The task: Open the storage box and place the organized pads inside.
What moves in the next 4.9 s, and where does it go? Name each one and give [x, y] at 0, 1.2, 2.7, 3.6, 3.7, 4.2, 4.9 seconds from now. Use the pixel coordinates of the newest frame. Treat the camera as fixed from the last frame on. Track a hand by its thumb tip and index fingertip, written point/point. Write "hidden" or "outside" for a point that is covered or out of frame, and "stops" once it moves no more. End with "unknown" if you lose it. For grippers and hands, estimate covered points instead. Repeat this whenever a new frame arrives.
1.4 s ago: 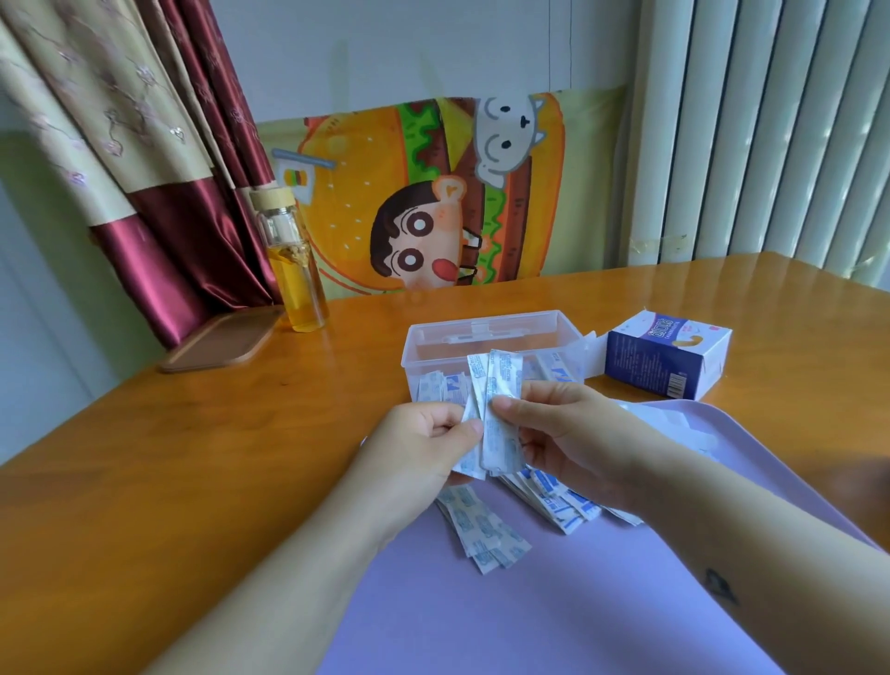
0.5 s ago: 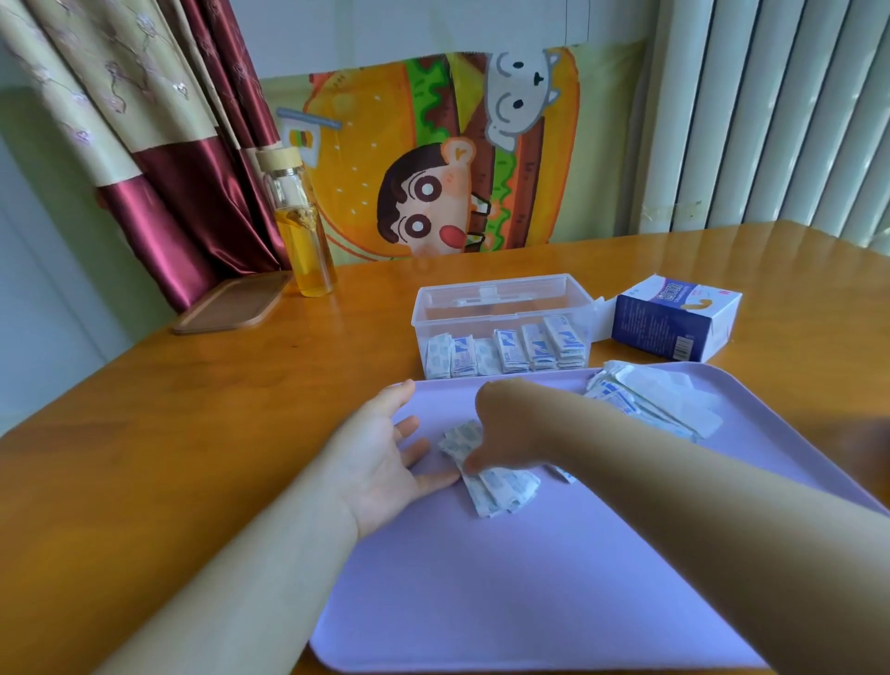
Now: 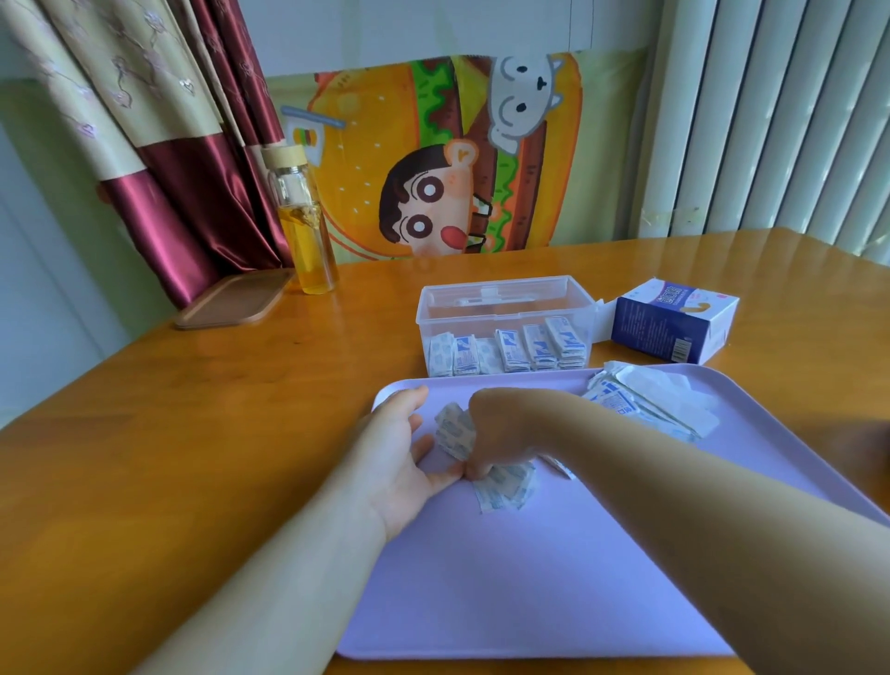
stack of white wrapped bandages: [480, 457] [476, 466] [472, 399] [454, 409] [441, 402] [440, 395] [459, 397]
single blue-printed wrapped bandage: hidden hidden [698, 345] [506, 464] stops
handful of mixed wrapped bandages: [665, 397] [665, 397] [665, 397] [650, 401] [644, 387] [668, 373] [653, 348]
left hand: [430, 389]/[423, 385] [436, 418]/[459, 382] [484, 362]/[501, 349] [484, 414]/[485, 373] [476, 405]/[473, 365] [471, 391]/[477, 364] [500, 381]/[505, 361]
right hand: [470, 468]/[489, 451] [467, 468]/[486, 441] [681, 364]/[683, 373] [635, 416]/[646, 386] [648, 404]/[657, 386] [666, 379]/[676, 389] [636, 357]/[643, 362]

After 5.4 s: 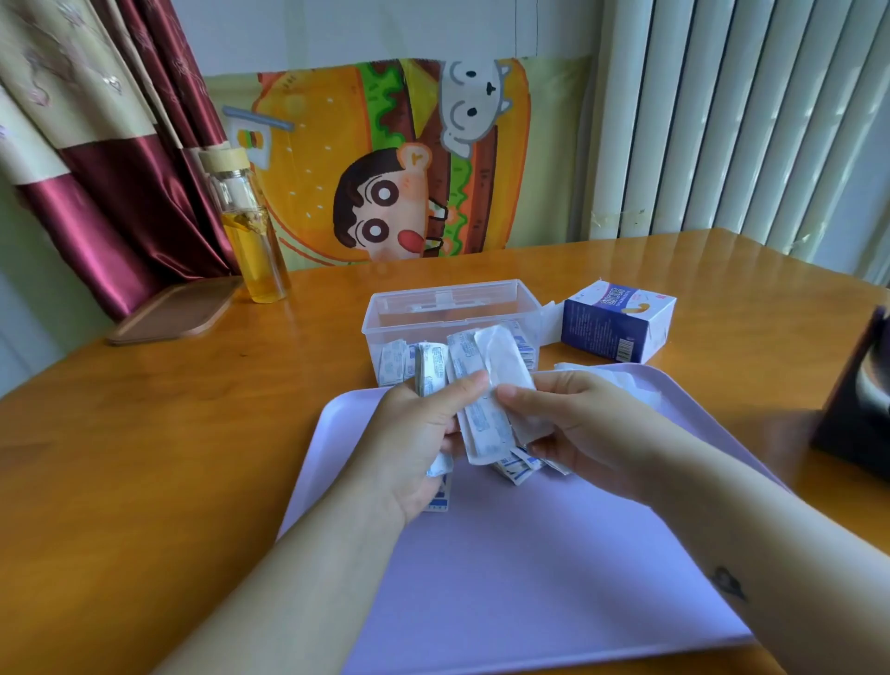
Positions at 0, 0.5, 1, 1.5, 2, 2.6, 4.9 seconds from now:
stack of white wrapped bandages: [432, 390] [403, 401] [431, 422] [371, 409] [367, 414] [339, 432] [427, 366]
handful of mixed wrapped bandages: [494, 391] [444, 397] [477, 439] [481, 405] [436, 403] [362, 422] hidden
left hand: [489, 377]/[499, 369] [462, 377]/[462, 365] [428, 423]/[450, 431] [420, 409]/[410, 395] [407, 358]/[421, 385] [356, 386]/[372, 369] [457, 393]/[465, 403]
right hand: [496, 391]/[472, 408] [533, 375]/[493, 374] [464, 404]/[444, 421] [472, 415]/[484, 408] [417, 400]/[434, 406] [409, 413]/[403, 358] [435, 369]/[418, 303]

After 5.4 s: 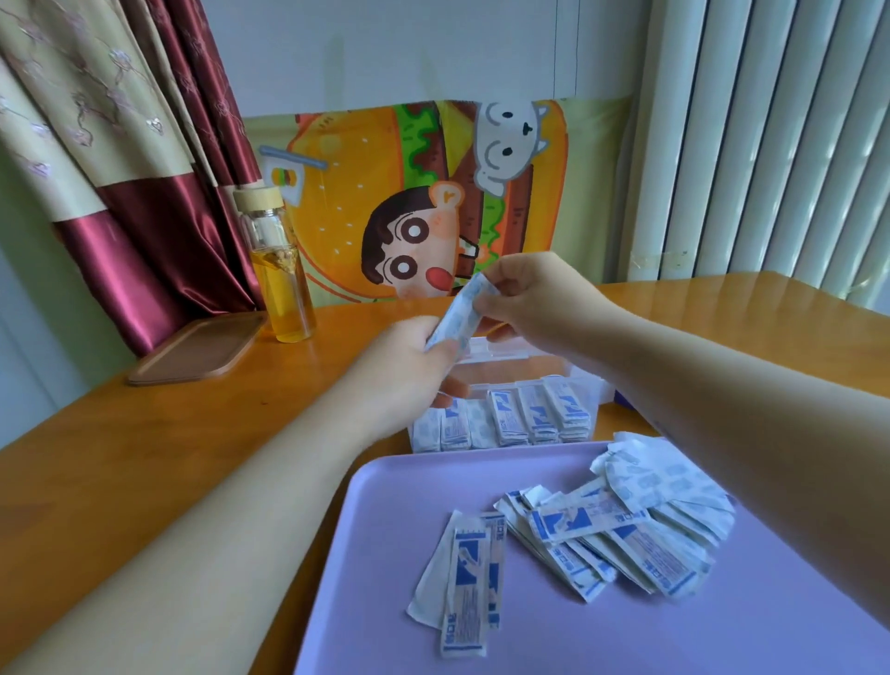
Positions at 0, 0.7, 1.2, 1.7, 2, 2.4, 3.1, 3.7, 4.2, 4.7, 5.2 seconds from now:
stack of white wrapped bandages: [460, 317] [438, 343] [427, 388] [425, 419] stops
stack of blue-printed wrapped bandages: [588, 516] [588, 516] [588, 516] [588, 516] [588, 516] [588, 516] [595, 483] [632, 423] [600, 445] [572, 478] [486, 511]
left hand: [452, 329]/[471, 333] [421, 338]/[434, 331] [412, 358]/[425, 332] [414, 359]/[426, 335] [413, 357]/[425, 333] [402, 366]/[414, 336] [463, 564]/[448, 501] [467, 586]/[476, 460] [464, 512]/[436, 511] [432, 533]/[502, 513] [468, 468]/[488, 489]
right hand: [476, 297]/[465, 302] [438, 347]/[440, 347] [439, 405]/[438, 410] [438, 402]/[447, 408] [434, 393]/[443, 406] [459, 352]/[460, 363] [567, 486]/[585, 478] [616, 409]/[615, 416] [584, 432]/[574, 433] [553, 464]/[554, 467] [472, 497]/[475, 487]

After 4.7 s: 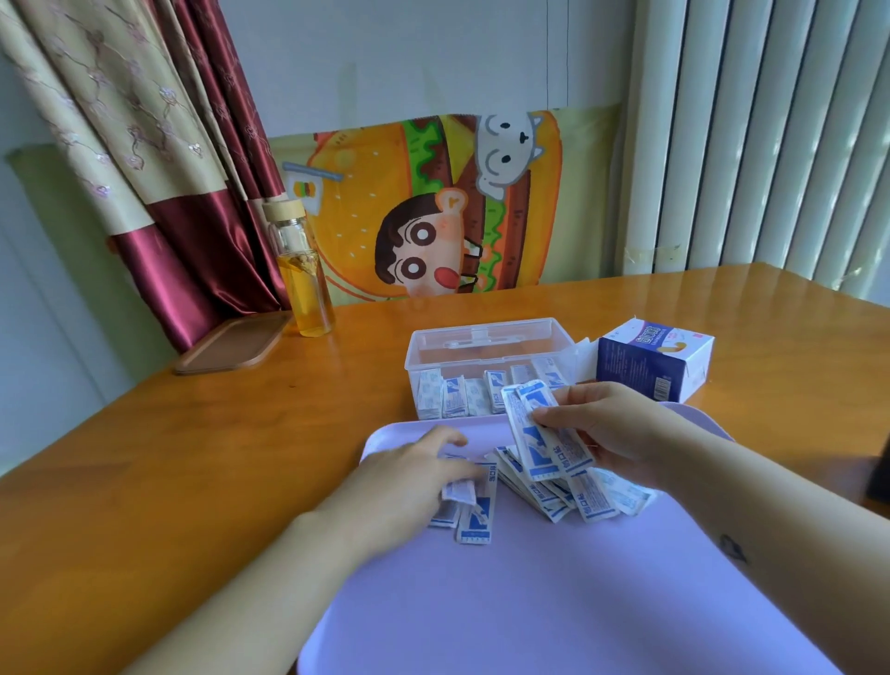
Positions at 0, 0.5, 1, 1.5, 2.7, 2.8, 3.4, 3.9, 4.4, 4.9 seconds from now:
stack of blue-printed wrapped bandages: [545, 430] [475, 456] [463, 446] [477, 473] [461, 497] [465, 496] [471, 490] [468, 494] [447, 490] [449, 518]
left hand: [432, 475]/[490, 461] [460, 420]/[477, 440] [447, 444]/[455, 432] [433, 449]/[418, 420] [430, 471]/[441, 452] [434, 474]/[431, 435] [446, 496]/[415, 417] [450, 495]/[416, 413] [419, 470]/[413, 398] [429, 522]/[450, 470]
right hand: [529, 418]/[530, 421] [463, 444]/[466, 438] [474, 430]/[474, 436] [466, 456]/[481, 468] [468, 473]/[465, 455] [467, 464]/[460, 449] [449, 480]/[456, 414] [447, 497]/[447, 463] [437, 488]/[419, 454] [451, 531]/[473, 511]

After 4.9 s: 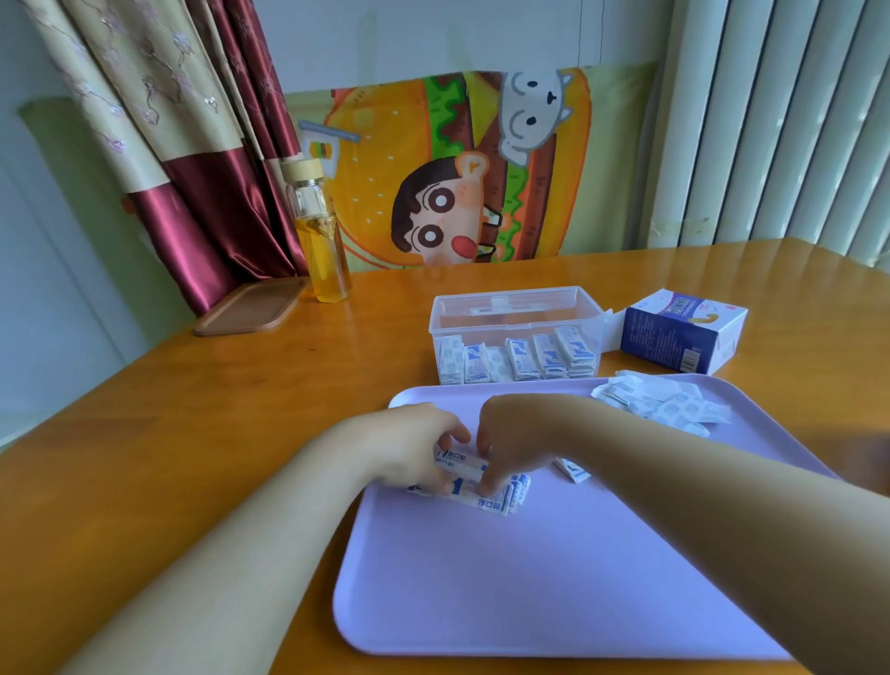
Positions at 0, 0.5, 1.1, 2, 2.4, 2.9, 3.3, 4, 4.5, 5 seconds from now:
stack of blue-printed wrapped bandages: [473, 477] [470, 481] [471, 441] [460, 382] [472, 406] [503, 417] [523, 420] [528, 349] [509, 266] [483, 258]
left hand: [453, 481]/[474, 433] [453, 480]/[462, 455] [447, 436]/[462, 397] [483, 360]/[495, 349] [494, 381]/[505, 377] [522, 383]/[550, 378] [548, 425]/[571, 423] [565, 370]/[568, 392] [523, 278]/[533, 297] [489, 274]/[501, 295]
right hand: [476, 490]/[497, 472] [473, 494]/[473, 463] [493, 445]/[484, 427] [580, 431]/[604, 404] [598, 408]/[599, 389] [493, 434]/[514, 332] [495, 488]/[492, 342] [527, 353]/[528, 346] [522, 251]/[505, 225] [478, 270]/[473, 278]

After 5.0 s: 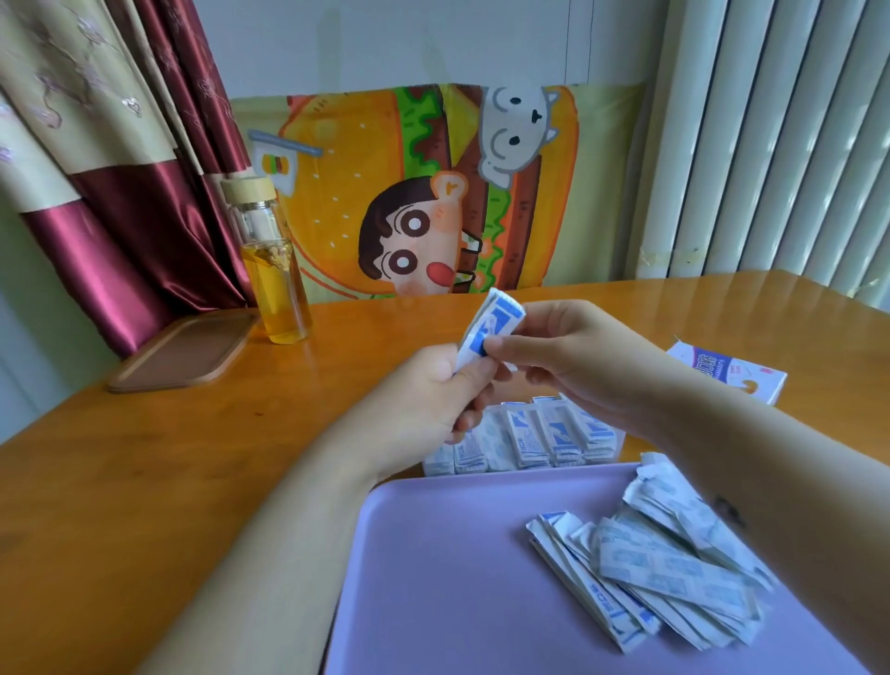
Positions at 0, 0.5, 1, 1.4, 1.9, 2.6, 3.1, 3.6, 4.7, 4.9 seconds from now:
stack of blue-printed wrapped bandages: [487, 331] [484, 367] [470, 420] [469, 437] stops
bunch of pale wrapped bandages: [674, 573] [674, 573] [674, 573] [674, 573] [674, 573] [697, 537] [613, 503] [588, 499] [541, 529] [567, 536]
thin bunch of pale wrapped bandages: [691, 515] [691, 515] [691, 515] [691, 515] [691, 515] [691, 515] [691, 515] [691, 515] [673, 529] [674, 534]
left hand: [493, 349]/[510, 379] [439, 371]/[452, 380] [430, 381]/[462, 390] [428, 384]/[458, 394] [433, 363]/[458, 369] [600, 512]/[618, 516] [602, 488]/[643, 481] [600, 487]/[612, 460] [574, 497]/[576, 483] [616, 509]/[614, 506]
right hand: [479, 344]/[472, 355] [489, 365]/[489, 370] [480, 418]/[494, 424] [490, 420]/[499, 422] [523, 374]/[523, 381] [641, 557]/[668, 526] [597, 474]/[585, 505] [603, 478]/[620, 511] [644, 537]/[635, 501] [646, 547]/[625, 525]

